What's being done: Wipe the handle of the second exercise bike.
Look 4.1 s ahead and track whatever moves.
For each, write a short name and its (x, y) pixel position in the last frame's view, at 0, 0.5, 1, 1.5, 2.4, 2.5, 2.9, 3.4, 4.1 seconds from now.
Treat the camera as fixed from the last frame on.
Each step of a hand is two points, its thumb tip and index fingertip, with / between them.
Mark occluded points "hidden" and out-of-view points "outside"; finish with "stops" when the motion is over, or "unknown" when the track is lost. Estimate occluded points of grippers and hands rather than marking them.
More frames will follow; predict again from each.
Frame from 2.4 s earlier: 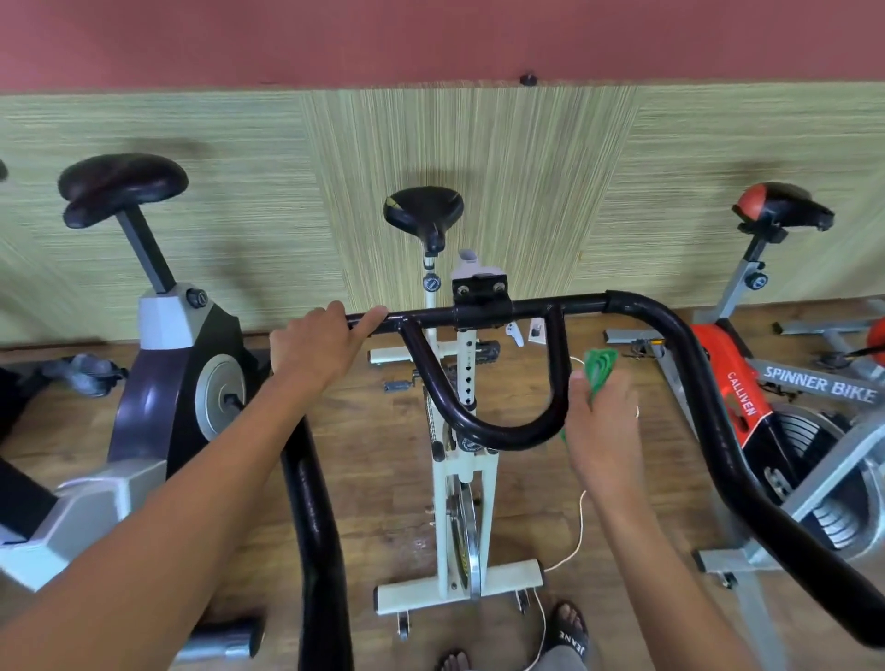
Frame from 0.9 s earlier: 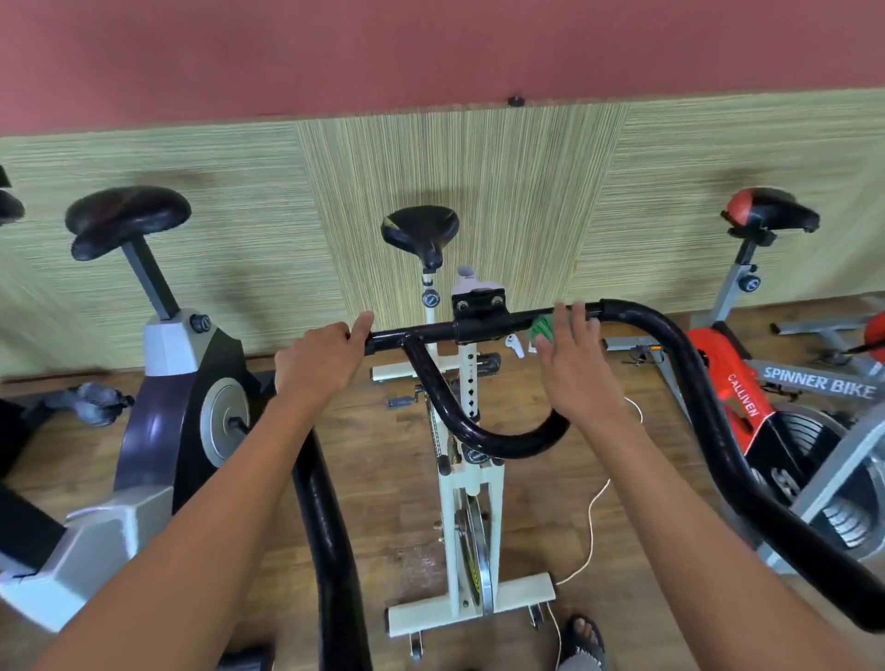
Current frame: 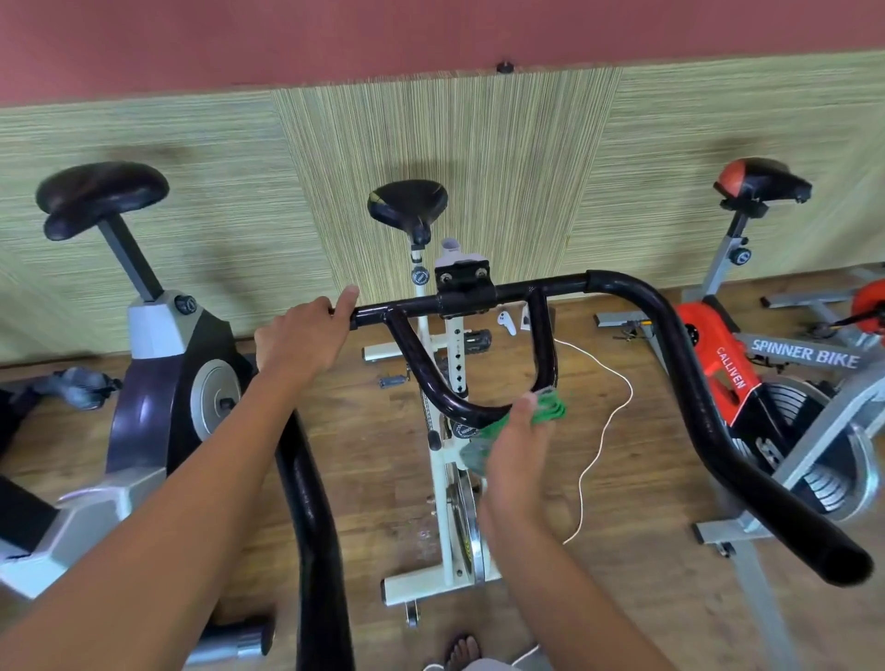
green checkered cloth: (532, 412) (550, 328) (520, 288) (385, 262) (411, 401) (403, 379) (456, 428) (419, 368) (494, 431)
left hand: (353, 288)/(330, 328) (351, 285)/(332, 327) (404, 254)/(389, 266) (364, 219)/(383, 221) (402, 306)/(403, 361) (394, 285)/(401, 345) (455, 394)/(480, 406) (400, 331)/(435, 332) (452, 392)/(480, 388)
right hand: (526, 397)/(512, 405) (539, 301)/(529, 323) (501, 272)/(512, 264) (415, 216)/(410, 238) (525, 277)/(533, 284) stops

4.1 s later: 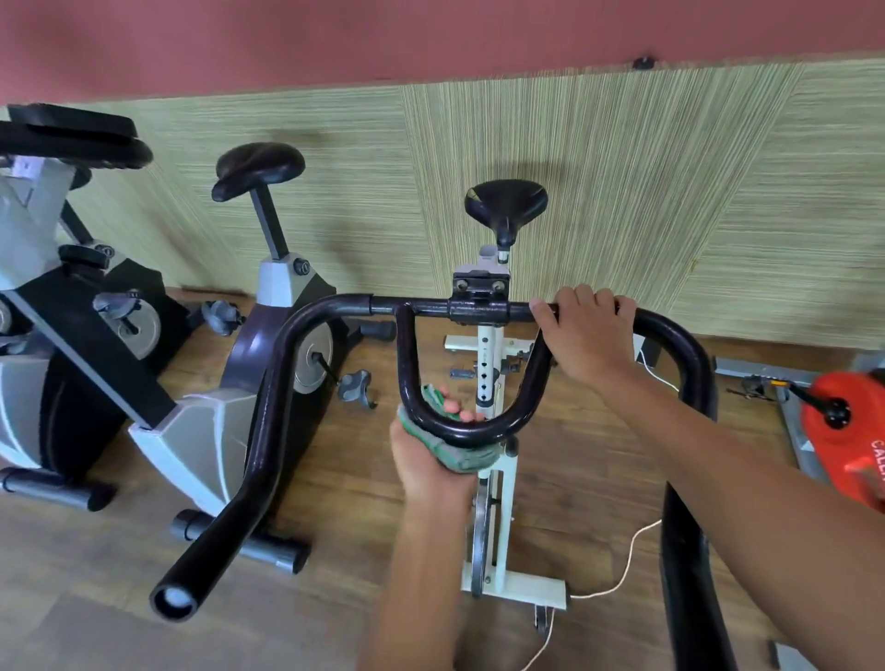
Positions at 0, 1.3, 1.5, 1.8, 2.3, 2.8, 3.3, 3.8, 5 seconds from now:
green checkered cloth: (454, 445) (531, 451) (543, 452) (611, 465) (589, 278) (516, 307) (546, 304) (591, 309) (708, 390)
right hand: (541, 297)/(563, 311) (573, 297)/(576, 317) (580, 289)/(563, 302) (630, 302)/(617, 296) (598, 230)/(554, 238) (493, 322)/(514, 274) (537, 302)/(540, 292) (585, 310)/(580, 291) (692, 380)/(702, 407)

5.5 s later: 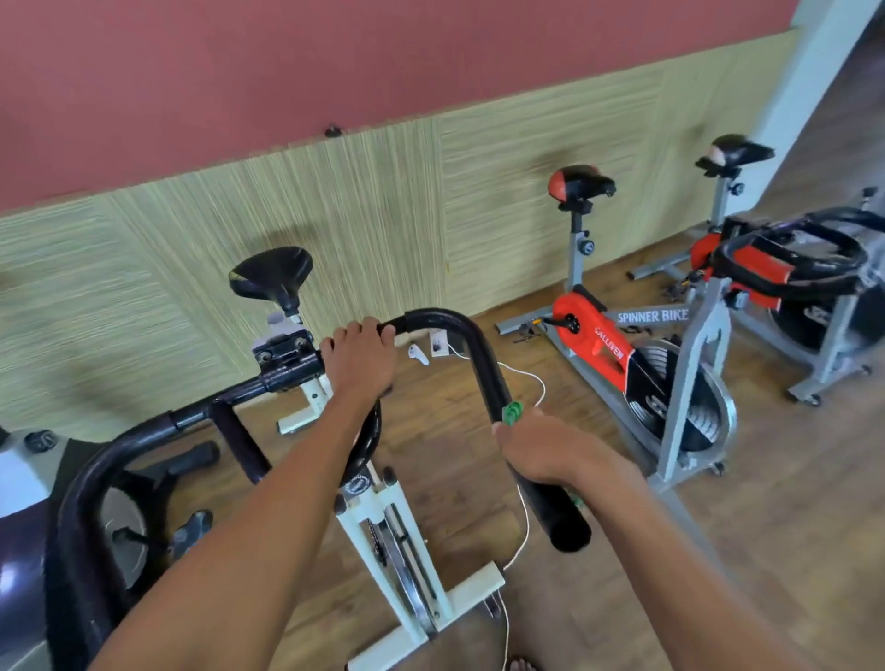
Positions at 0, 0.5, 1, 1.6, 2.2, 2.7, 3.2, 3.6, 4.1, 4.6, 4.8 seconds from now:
green checkered cloth: (513, 414) (528, 450) (467, 318) (466, 306) (512, 354) (413, 386) (380, 340) (452, 341) (475, 388) (565, 564) (545, 511)
left hand: (382, 325)/(375, 332) (383, 326)/(375, 329) (376, 327)/(375, 331) (376, 326)/(357, 302) (459, 316)/(446, 310) (398, 357)/(414, 355) (390, 329)/(380, 351) (425, 299)/(463, 322) (470, 336)/(512, 370) (513, 459)/(567, 493) (503, 455)/(556, 471)
right hand: (503, 419)/(518, 428) (531, 465)/(537, 482) (452, 314)/(475, 322) (446, 292)/(453, 314) (490, 322)/(493, 324) (447, 310)/(457, 299) (478, 324)/(471, 314) (480, 308)/(463, 323) (485, 331)/(470, 318) (487, 340)/(477, 315) (490, 340)/(476, 321)

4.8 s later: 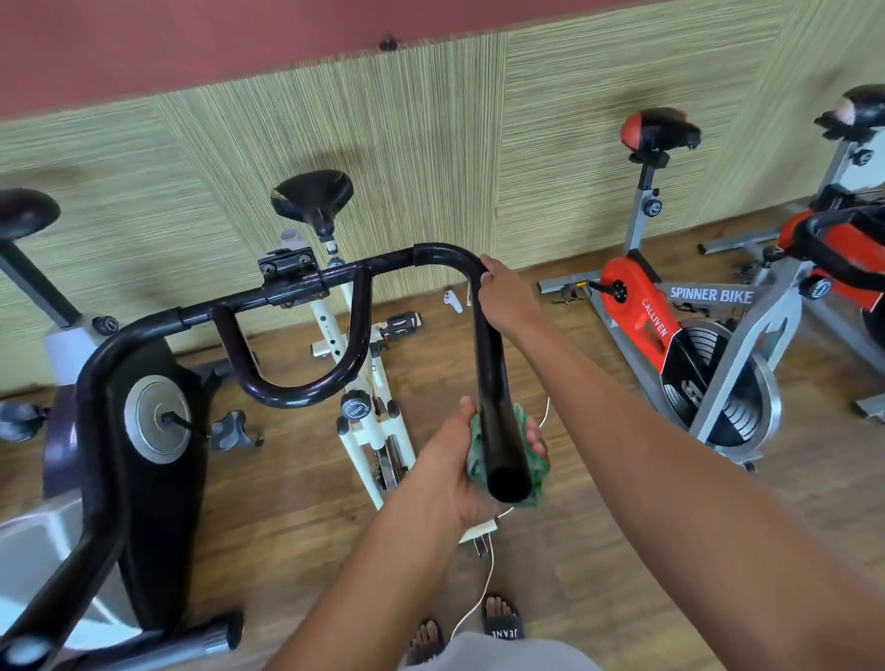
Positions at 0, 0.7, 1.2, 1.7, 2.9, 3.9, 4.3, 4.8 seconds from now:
green checkered cloth: (506, 459) (472, 314) (469, 293) (406, 264) (512, 503) (420, 266) (456, 287) (445, 251)
left hand: (477, 399)/(527, 423) (460, 236)/(490, 267) (441, 245)/(479, 270) (411, 240)/(415, 267) (482, 401)/(538, 429) (402, 256)/(406, 239) (440, 262)/(475, 263) (456, 234)/(467, 232)
right hand: (492, 281)/(485, 260) (496, 280)/(480, 256) (502, 275)/(481, 252) (498, 277)/(480, 254) (496, 275)/(480, 255) (483, 272)/(481, 252) (485, 270)/(480, 252) (489, 230)/(493, 229)

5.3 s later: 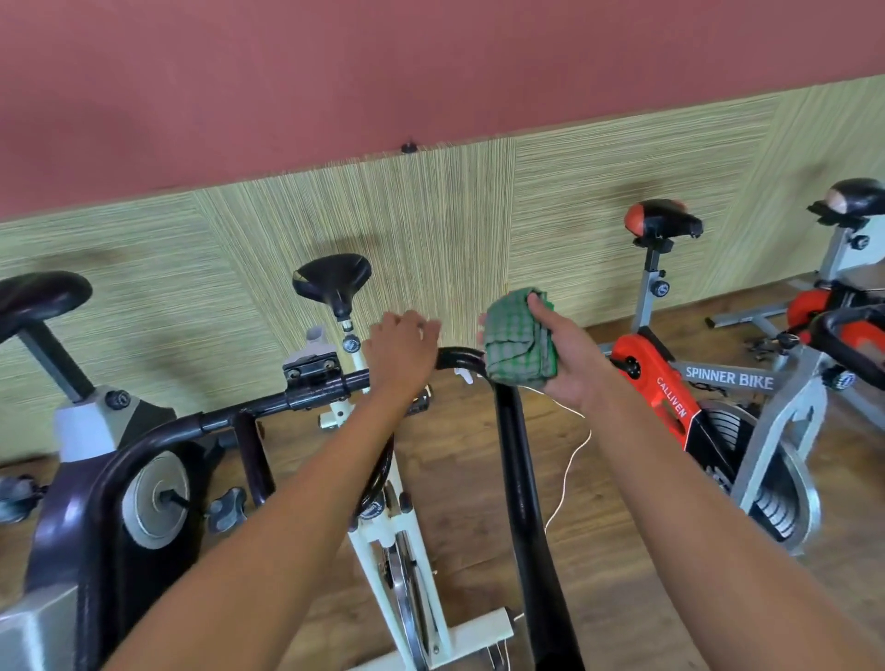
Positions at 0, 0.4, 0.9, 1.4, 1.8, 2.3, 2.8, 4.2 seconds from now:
green checkered cloth: (519, 339) (439, 341) (514, 358) (573, 638) (526, 406) (360, 379) (356, 439) (220, 407)
left hand: (431, 316)/(426, 330) (403, 344)/(403, 377) (393, 352)/(400, 372) (397, 354)/(402, 375) (383, 357)/(384, 345) (168, 419)/(168, 407) (165, 420)/(171, 432) (124, 437)/(151, 435)
right hand: (527, 298)/(496, 313) (413, 327)/(445, 348) (497, 345)/(498, 379) (530, 557)/(534, 597) (509, 414)/(547, 402) (347, 385)/(372, 350) (345, 443)/(361, 402) (227, 409)/(237, 391)

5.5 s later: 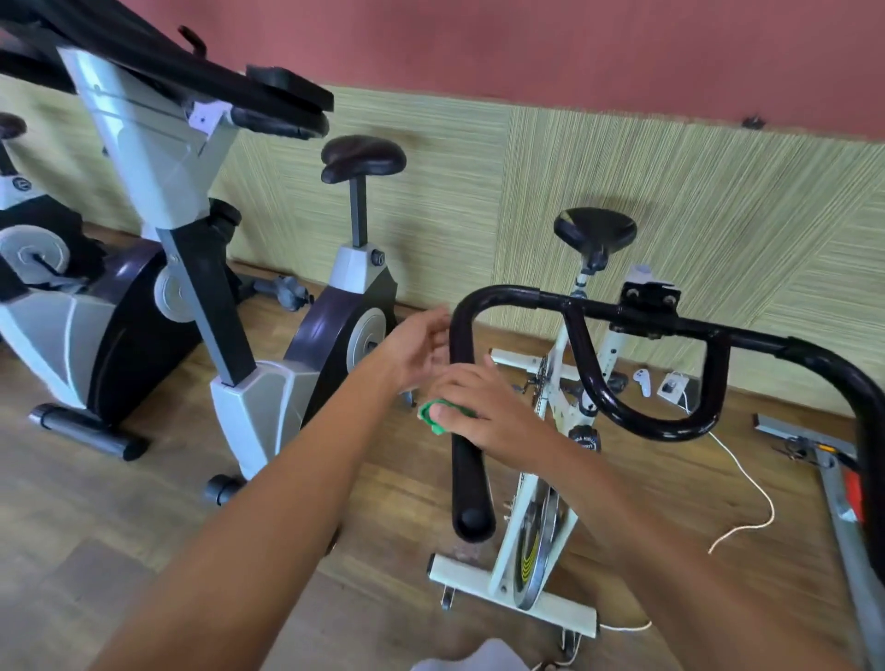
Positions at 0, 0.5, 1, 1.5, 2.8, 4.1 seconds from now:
green checkered cloth: (434, 416) (441, 462) (540, 449) (485, 426) (514, 299) (474, 304)
left hand: (447, 307)/(465, 329) (461, 324)/(472, 333) (460, 321)/(471, 332) (461, 322)/(472, 332) (508, 252)/(519, 261) (525, 267)/(507, 311)
right hand: (434, 408)/(426, 414) (441, 450)/(429, 476) (575, 400)/(528, 398) (478, 390)/(451, 422) (503, 271)/(490, 272) (570, 315)/(584, 284)

